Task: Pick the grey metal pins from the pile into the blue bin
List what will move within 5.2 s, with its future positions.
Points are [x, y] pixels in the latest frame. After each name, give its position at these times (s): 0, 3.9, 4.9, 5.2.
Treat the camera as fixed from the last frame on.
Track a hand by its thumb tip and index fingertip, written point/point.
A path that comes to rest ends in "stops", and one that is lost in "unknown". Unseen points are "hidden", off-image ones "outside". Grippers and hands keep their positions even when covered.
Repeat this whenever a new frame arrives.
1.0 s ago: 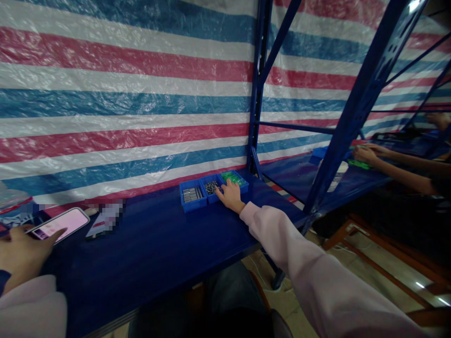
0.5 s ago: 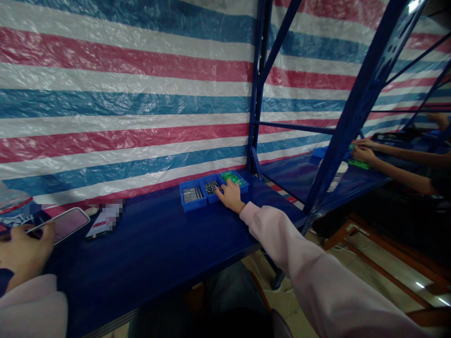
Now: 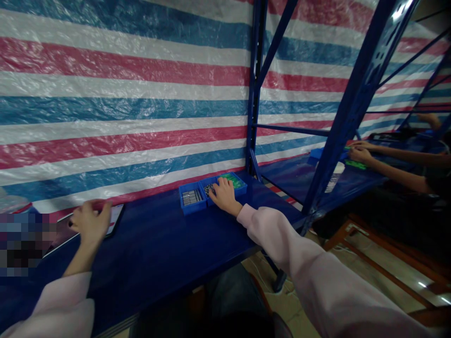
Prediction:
blue plastic bin: [192, 199] [190, 198] [174, 200] [176, 197]
bunch of grey metal pins: [191, 197] [189, 198] [174, 199] hidden
left hand: [131, 207]/[124, 203] [108, 203]/[103, 201] [176, 203]/[166, 193] [182, 205]/[174, 193]
right hand: [210, 189]/[214, 189] [189, 212]/[190, 208] [179, 192]/[183, 186] [184, 191]/[187, 187]

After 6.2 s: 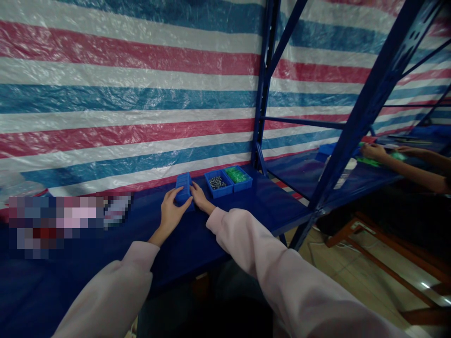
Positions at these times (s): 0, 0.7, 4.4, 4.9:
blue plastic bin: [183, 188] [187, 188] [168, 199] [166, 200]
left hand: [190, 197]/[183, 187] [195, 198]/[188, 188] [166, 207]/[168, 200] [207, 225]/[206, 207]
right hand: [188, 184]/[188, 179] [194, 188]/[191, 184] [183, 188]/[182, 191] unknown

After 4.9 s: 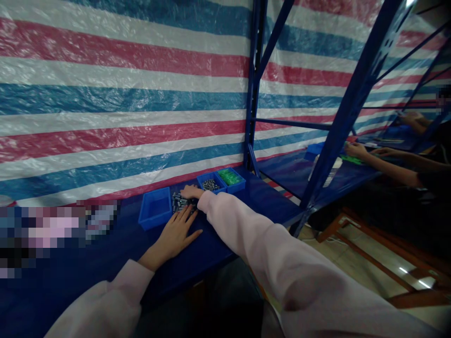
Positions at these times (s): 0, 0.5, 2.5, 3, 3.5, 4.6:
left hand: [201, 231]/[199, 211] [198, 209]/[197, 201] unknown

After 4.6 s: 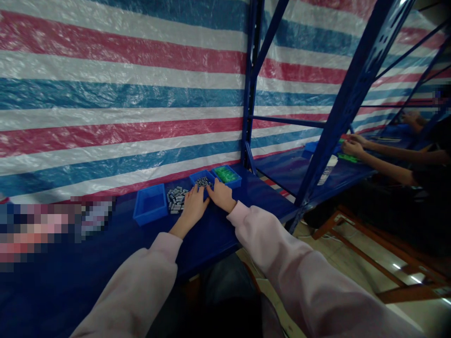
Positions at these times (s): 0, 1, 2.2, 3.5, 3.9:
blue plastic bin: [202, 181] [205, 180] [197, 182] [155, 186] [150, 193]
bunch of small metal nuts: [202, 182] [205, 179] [195, 194] stops
left hand: [207, 197]/[205, 188] [205, 198]/[198, 187] [205, 207]/[192, 195] [148, 202]/[150, 196] [139, 208]/[142, 200]
right hand: [208, 186]/[216, 181] [206, 183]/[216, 174] [200, 194]/[202, 177] [160, 189]/[161, 187] [155, 194]/[154, 196]

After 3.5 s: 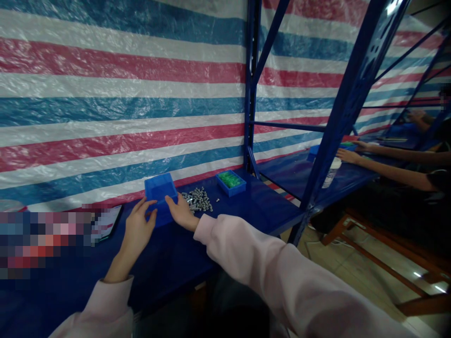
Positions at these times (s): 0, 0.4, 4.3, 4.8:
blue plastic bin: [161, 192] [156, 200] stops
bunch of green plastic packets: [230, 179] [230, 179] [225, 180] [221, 189]
left hand: [155, 208]/[157, 202] [147, 214]/[149, 206] unknown
right hand: [166, 195]/[166, 193] [162, 201]/[161, 202] [235, 177]/[235, 175] [222, 189]/[222, 181]

